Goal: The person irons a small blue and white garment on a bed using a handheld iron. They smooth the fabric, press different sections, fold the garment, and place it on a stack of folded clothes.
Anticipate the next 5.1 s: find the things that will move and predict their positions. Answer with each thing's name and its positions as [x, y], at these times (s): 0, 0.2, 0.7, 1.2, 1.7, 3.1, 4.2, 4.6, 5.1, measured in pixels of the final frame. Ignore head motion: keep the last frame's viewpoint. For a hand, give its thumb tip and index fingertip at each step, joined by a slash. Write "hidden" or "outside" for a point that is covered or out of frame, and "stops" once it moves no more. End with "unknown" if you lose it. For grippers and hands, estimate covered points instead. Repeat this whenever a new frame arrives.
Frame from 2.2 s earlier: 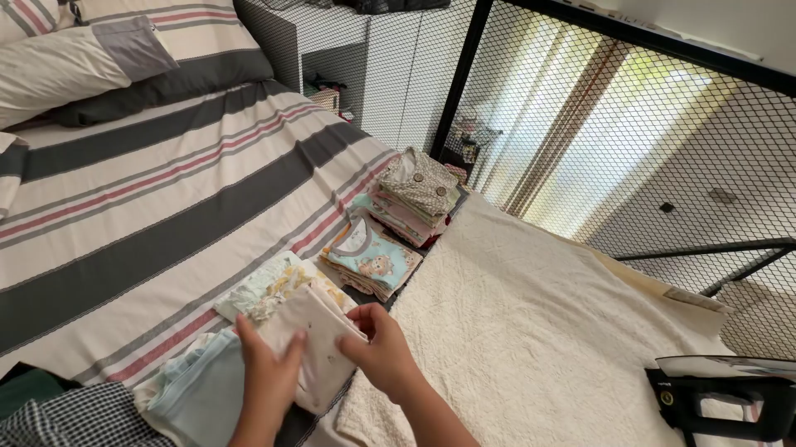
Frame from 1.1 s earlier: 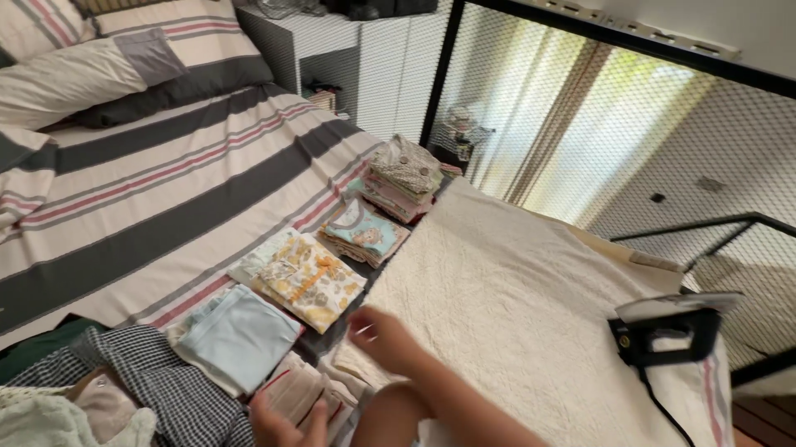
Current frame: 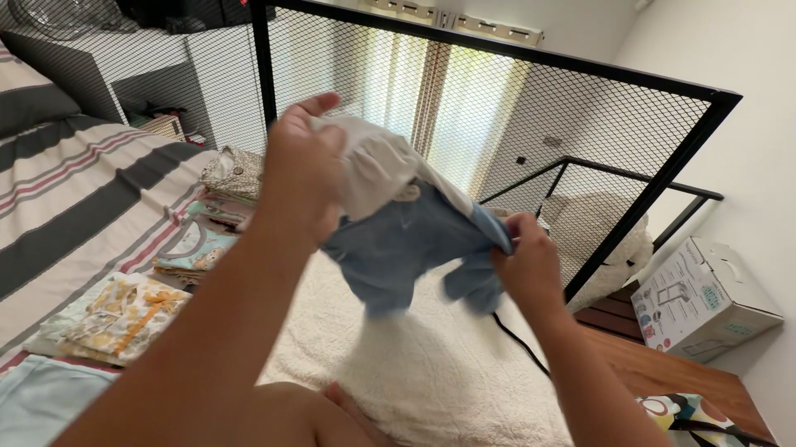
blue and white baby dress: [400, 223] [377, 212] [399, 206] [378, 248] [377, 278] [361, 275] [370, 292] stops
black clothes iron: [501, 264] [501, 264] [501, 264] [501, 264] [501, 264] [364, 317] [504, 306] [525, 244] [526, 243]
left hand: [340, 145]/[334, 103] [285, 118]/[274, 95] [271, 131]/[263, 114] [279, 255]/[270, 260] [274, 333]/[267, 322] [265, 328]/[264, 343] [265, 331]/[266, 345] [267, 332]/[265, 348] [275, 324]/[274, 338]
right hand: [494, 252]/[504, 235] [538, 235]/[544, 226] [537, 149]/[532, 148] [482, 294]/[480, 297] [498, 352]/[486, 349] [373, 309]/[378, 305] [514, 283]/[523, 285] [520, 260]/[532, 257] [477, 321]/[495, 326]

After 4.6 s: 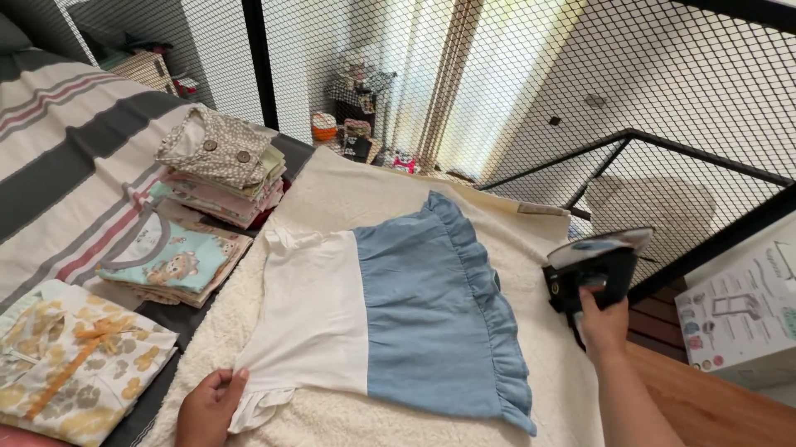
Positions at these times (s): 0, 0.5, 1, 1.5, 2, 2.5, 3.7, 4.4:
blue and white baby dress: [383, 317] [382, 315] [436, 293] [482, 254] [464, 311] [449, 340] [445, 329] [445, 323]
black clothes iron: [593, 269] [595, 269] [595, 269] [595, 269] [595, 269] [595, 269] [417, 395] [397, 393]
left hand: [245, 372]/[242, 390] [252, 371]/[252, 386] [199, 220]/[227, 238] [288, 133]/[290, 150] [320, 342]/[318, 336] [326, 398]/[313, 390] [325, 405]/[316, 413] [315, 410]/[303, 427]
right hand: [583, 289]/[599, 285] [518, 367]/[540, 372] [790, 287]/[763, 297] outside [633, 384]/[622, 377] [596, 418]/[616, 419] [406, 385]/[408, 370] [390, 383]/[391, 373]

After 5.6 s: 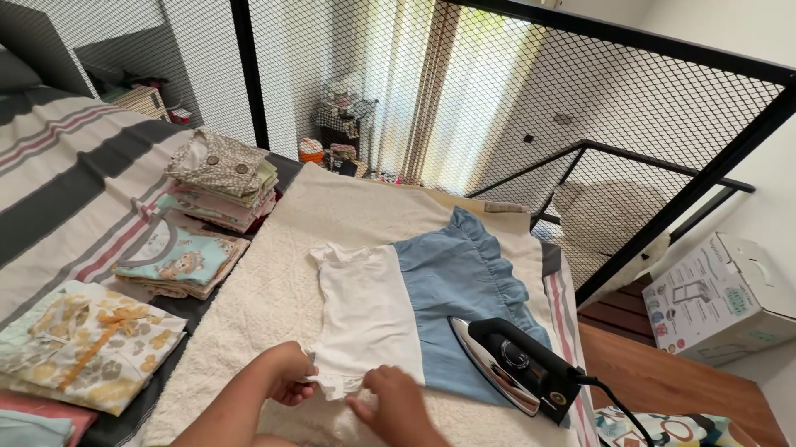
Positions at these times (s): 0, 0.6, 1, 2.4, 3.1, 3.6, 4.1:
black clothes iron: [516, 366] [516, 366] [511, 366] [512, 345] [470, 331] [465, 307] [506, 324]
left hand: [314, 373]/[315, 380] [306, 383]/[309, 401] [326, 423]/[308, 397] [387, 394]/[376, 341] stops
right hand: [357, 394]/[370, 386] [382, 379]/[390, 386] [480, 352]/[505, 323] [521, 336]/[529, 337] [480, 319]/[487, 318] [481, 298]/[485, 297] [522, 315]/[525, 318]

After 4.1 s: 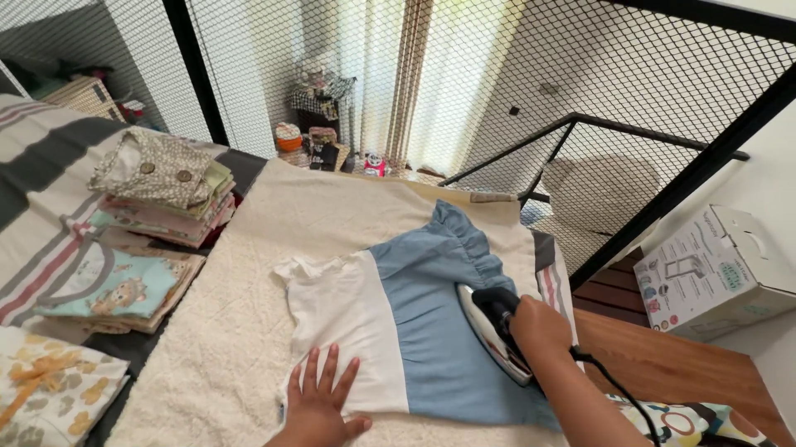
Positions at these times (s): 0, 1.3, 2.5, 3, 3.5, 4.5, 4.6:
blue and white baby dress: [404, 329] [404, 329] [389, 336] [400, 377] stops
black clothes iron: [500, 329] [579, 278] [539, 270] [539, 270] [529, 248] [324, 369] [318, 374]
left hand: [370, 421]/[355, 357] [344, 384]/[372, 344] [276, 387]/[290, 375] outside/[293, 427] [287, 309]/[272, 312] [269, 311]/[266, 317] [266, 314]/[263, 315]
right hand: [517, 317]/[521, 319] [594, 281]/[602, 281] [494, 436]/[488, 407] [538, 407]/[539, 391] [529, 265]/[544, 256] [311, 345]/[346, 351] [303, 354]/[340, 357]

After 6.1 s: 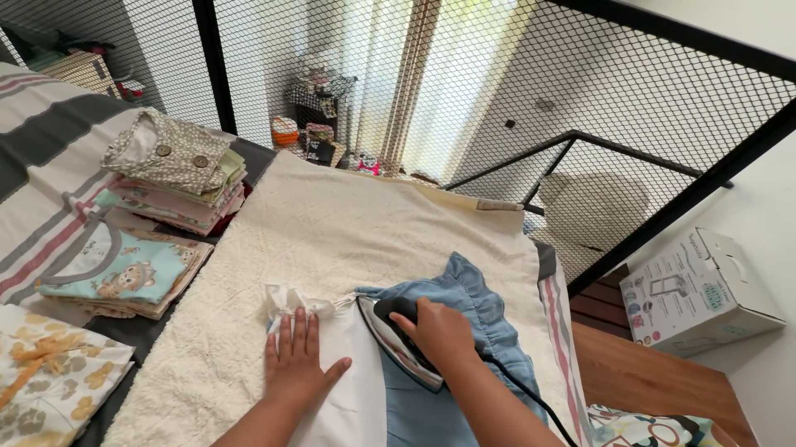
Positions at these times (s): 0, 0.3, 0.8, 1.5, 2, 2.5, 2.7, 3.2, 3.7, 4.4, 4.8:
blue and white baby dress: [396, 370] [396, 370] [396, 370] [396, 370] [396, 370] [396, 370] [396, 370] [396, 370] [397, 372] [407, 344] [398, 340]
black clothes iron: [404, 338] [444, 362] [486, 365] [494, 318] [505, 296] [532, 228] [535, 255] stops
left hand: [350, 358]/[311, 313] [351, 357]/[311, 313] [351, 343]/[313, 303] [412, 388]/[415, 343] [414, 388]/[416, 343] [413, 385]/[416, 341] [413, 385]/[416, 341] [391, 403]/[398, 366] outside [299, 360]/[303, 350] [274, 381]/[286, 367]
right hand: [392, 318]/[425, 324] [429, 351]/[459, 347] [469, 349]/[496, 345] [488, 303]/[512, 305] [503, 261]/[521, 284] [542, 234]/[551, 235] [534, 267]/[538, 269] [530, 324]/[567, 307] outside [529, 361]/[531, 344] [494, 349]/[501, 326]

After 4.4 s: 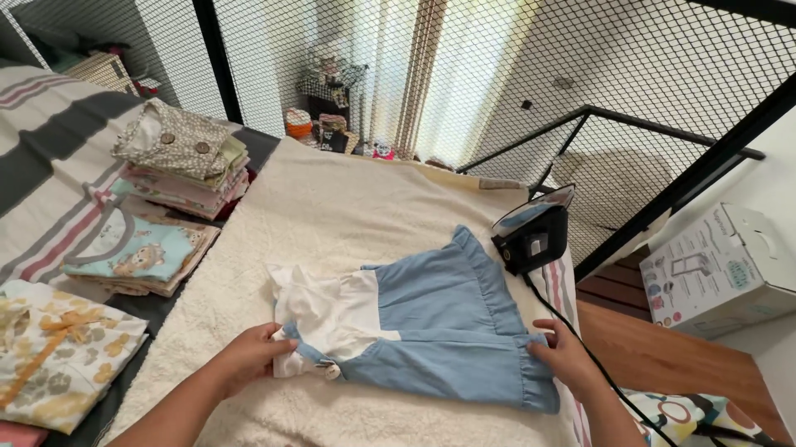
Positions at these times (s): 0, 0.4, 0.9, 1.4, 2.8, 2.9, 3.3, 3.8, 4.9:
black clothes iron: [532, 231] [532, 231] [532, 231] [522, 223] [387, 367] [416, 371] [441, 379] [509, 370] [527, 229]
left hand: [298, 341]/[303, 333] [275, 361]/[288, 349] [273, 345]/[284, 342] [285, 338]/[278, 343] [278, 331]/[275, 335] [277, 331]/[274, 335] [277, 337]/[272, 337] [279, 335]/[269, 338] [300, 283]/[285, 283]
right hand: [528, 343]/[531, 327] [491, 331]/[498, 309] [466, 371]/[471, 329] [525, 224]/[535, 232] [362, 367]/[385, 347] [391, 362]/[420, 350] [424, 367]/[452, 361] [494, 352]/[513, 353] [549, 247]/[572, 246]

